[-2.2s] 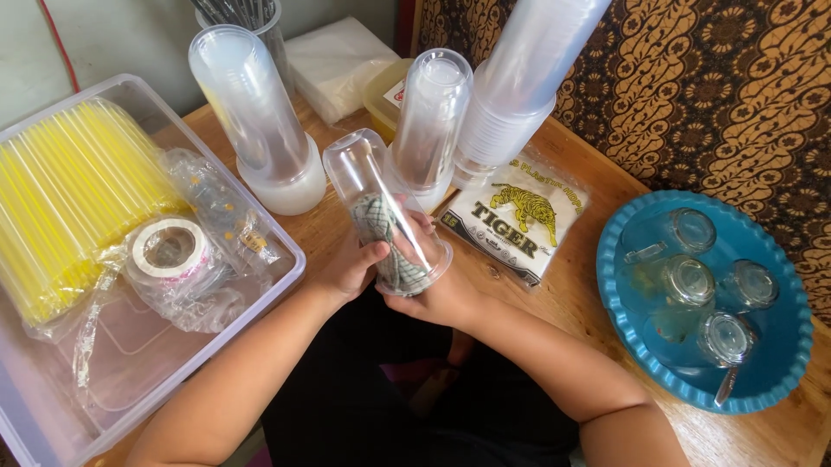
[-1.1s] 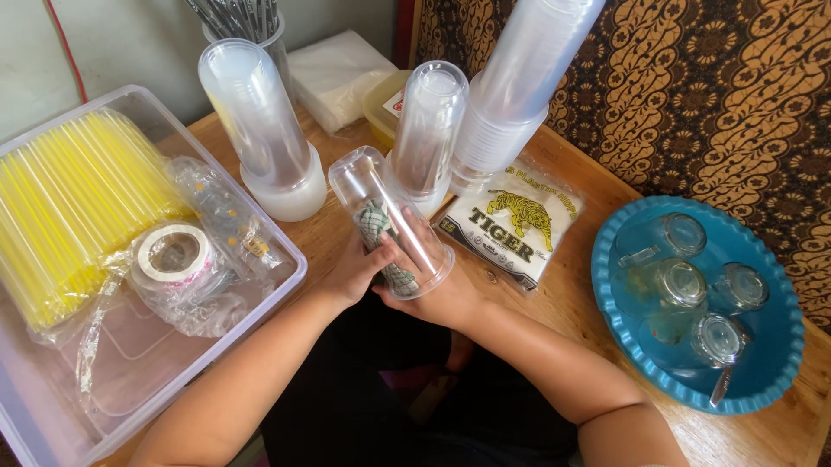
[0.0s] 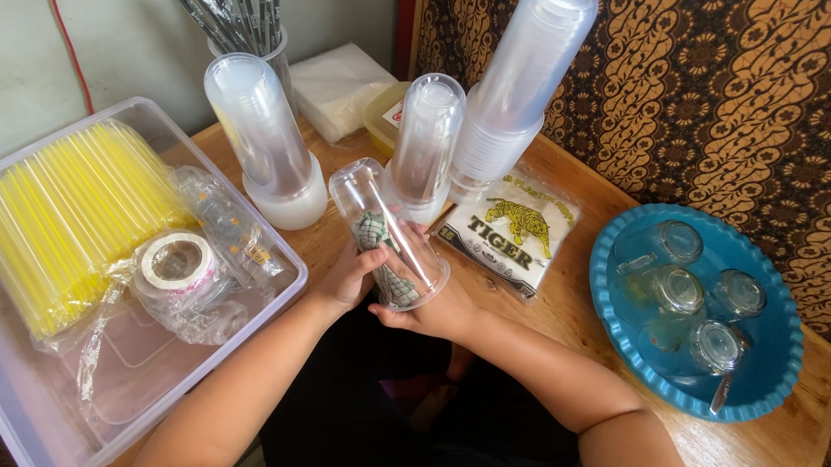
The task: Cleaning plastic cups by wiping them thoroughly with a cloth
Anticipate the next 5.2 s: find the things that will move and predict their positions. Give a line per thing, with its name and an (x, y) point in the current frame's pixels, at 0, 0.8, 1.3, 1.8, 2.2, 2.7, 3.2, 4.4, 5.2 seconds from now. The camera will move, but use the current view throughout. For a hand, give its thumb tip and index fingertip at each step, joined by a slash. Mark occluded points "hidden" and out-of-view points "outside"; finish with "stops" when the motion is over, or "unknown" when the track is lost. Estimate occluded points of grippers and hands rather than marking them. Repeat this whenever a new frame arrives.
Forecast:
clear plastic cup: (388, 233) (382, 243) (390, 249) (392, 247) (408, 263) (404, 268) (408, 273) (409, 268) (405, 253)
green and white checked cloth: (384, 257) (385, 269) (386, 267) (392, 258) (390, 247) (392, 251) (383, 253) (379, 249) (391, 240)
left hand: (396, 254)/(403, 208) (365, 229)/(380, 199) (382, 231)/(382, 203) (376, 248)/(398, 208) (415, 269)/(391, 223) (376, 245)/(394, 208) (392, 271)/(405, 227) (414, 258)/(406, 236) (406, 258)/(395, 219)
right hand: (371, 309)/(378, 243) (376, 320)/(372, 223) (403, 258)/(393, 227) (377, 270)/(387, 230) (384, 278)/(395, 224) (395, 304)/(394, 241) (393, 294)/(387, 246) (391, 284)/(393, 236) (390, 280)/(382, 225)

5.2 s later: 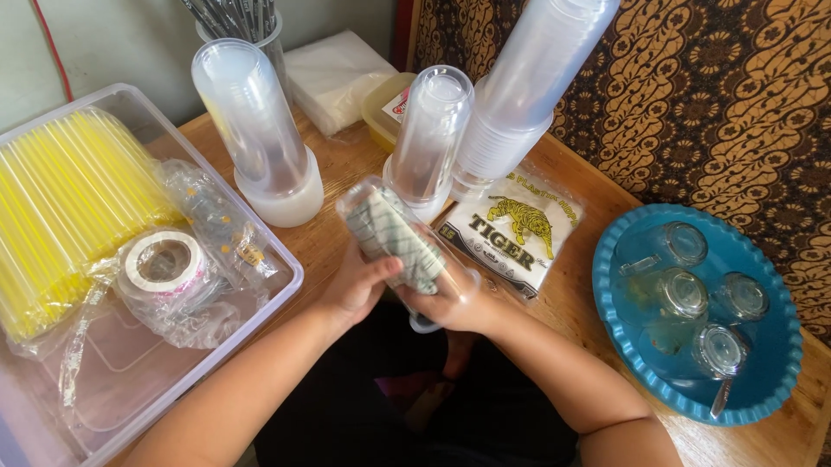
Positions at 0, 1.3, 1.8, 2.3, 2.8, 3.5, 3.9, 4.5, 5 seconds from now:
clear plastic cup: (406, 253) (372, 213) (360, 208) (372, 210) (366, 214) (360, 211) (366, 204) stops
green and white checked cloth: (393, 240) (376, 240) (397, 265) (410, 317) (447, 292) (410, 253) (406, 269) stops
left hand: (407, 258)/(396, 217) (384, 236)/(361, 191) (362, 226)/(367, 185) (361, 228)/(380, 198) (368, 241)/(379, 193) (337, 233)/(369, 183) (349, 235)/(373, 188) (365, 237)/(381, 189) (352, 235)/(374, 182)
right hand: (391, 281)/(384, 224) (408, 281)/(376, 239) (405, 293)/(384, 253) (412, 341)/(390, 307) (443, 341)/(463, 283) (419, 296)/(414, 243) (424, 312)/(409, 278) (422, 282)/(411, 272) (424, 290)/(413, 275)

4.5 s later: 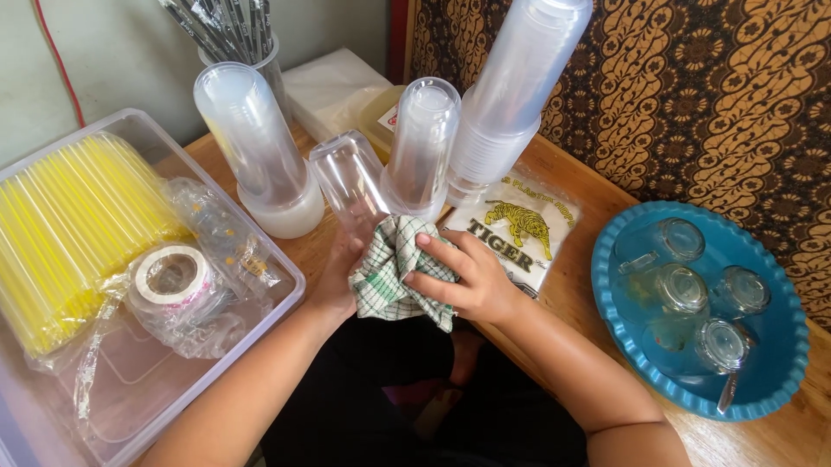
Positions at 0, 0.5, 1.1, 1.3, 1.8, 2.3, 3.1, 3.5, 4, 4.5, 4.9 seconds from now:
clear plastic cup: (366, 210) (365, 215) (373, 216) (369, 216) (367, 223) (371, 221) (366, 225) (363, 234) (369, 230) (368, 227) (365, 223)
green and white checked cloth: (403, 272) (407, 273) (400, 283) (407, 275) (435, 237) (421, 253) (420, 253) (420, 256) (427, 248) (425, 256) (422, 248)
left hand: (363, 245)/(378, 199) (351, 244)/(371, 192) (365, 253)/(372, 206) (357, 234)/(382, 209) (343, 251)/(384, 204) (372, 248)/(374, 200) (365, 240)/(348, 205) (364, 250)/(355, 206) (379, 244)/(350, 194) (381, 252)/(351, 204) (382, 243)/(359, 191)
right hand: (420, 287)/(410, 278) (422, 295)/(412, 280) (414, 307)/(400, 289) (433, 318)/(410, 277) (412, 264)/(432, 228) (424, 278)/(427, 254) (415, 273)/(422, 251) (418, 287)/(422, 251) (420, 279)/(427, 241) (430, 290)/(430, 255) (420, 281)/(426, 242)

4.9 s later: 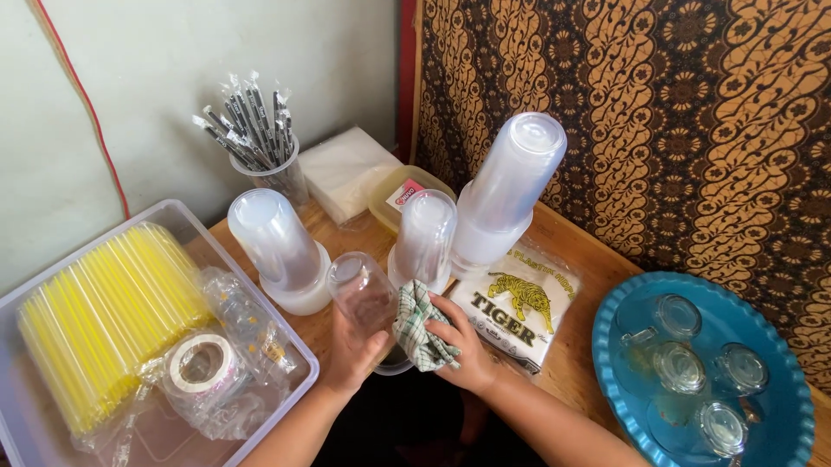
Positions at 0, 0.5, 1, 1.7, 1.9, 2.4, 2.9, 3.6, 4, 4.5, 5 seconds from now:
clear plastic cup: (371, 311) (374, 312) (380, 322) (371, 318) (370, 320) (370, 323) (406, 360) (408, 360) (385, 319) (408, 339) (396, 338)
green and white checked cloth: (423, 328) (423, 345) (431, 321) (418, 342) (418, 341) (414, 343) (438, 337) (447, 328) (411, 367) (444, 325) (428, 343)
left hand: (386, 334)/(366, 278) (377, 335)/(357, 280) (378, 347)/(374, 286) (366, 333)/(356, 282) (366, 340)/(359, 281) (373, 348)/(361, 285) (399, 378)/(409, 299) (396, 362)/(417, 313) (373, 332)/(379, 299) (388, 335)/(408, 285) (378, 324)/(401, 294)
right hand: (422, 359)/(427, 324) (430, 375)/(425, 345) (415, 343)/(431, 317) (427, 378)/(415, 339) (423, 385)/(414, 335) (415, 380)/(414, 343) (435, 376)/(446, 335) (442, 362)/(455, 326) (433, 415)/(411, 369) (437, 358)/(448, 322) (426, 377)/(430, 342)

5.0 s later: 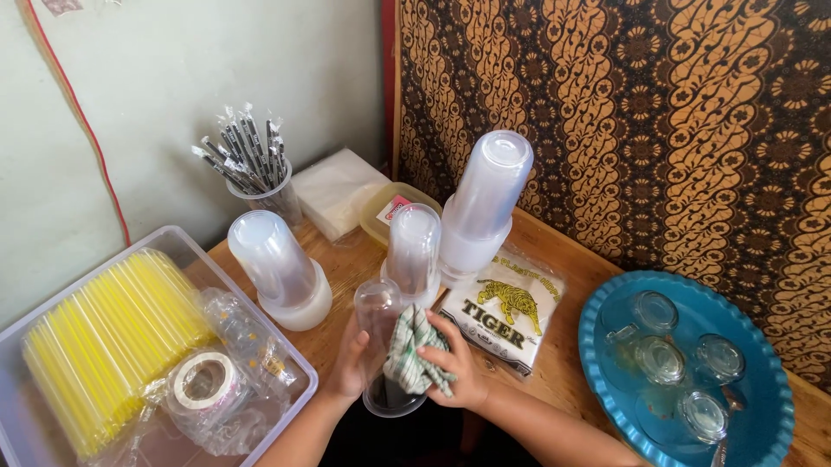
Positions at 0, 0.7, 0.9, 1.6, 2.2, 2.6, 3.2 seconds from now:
clear plastic cup: (386, 348) (393, 349) (390, 351) (385, 352) (394, 368) (385, 356) (392, 366)
left hand: (367, 335)/(388, 305) (386, 351)/(398, 302) (394, 362)/(393, 296) (376, 355)/(385, 306) (382, 363)/(399, 314) (374, 340)/(384, 298) (381, 358)/(397, 310)

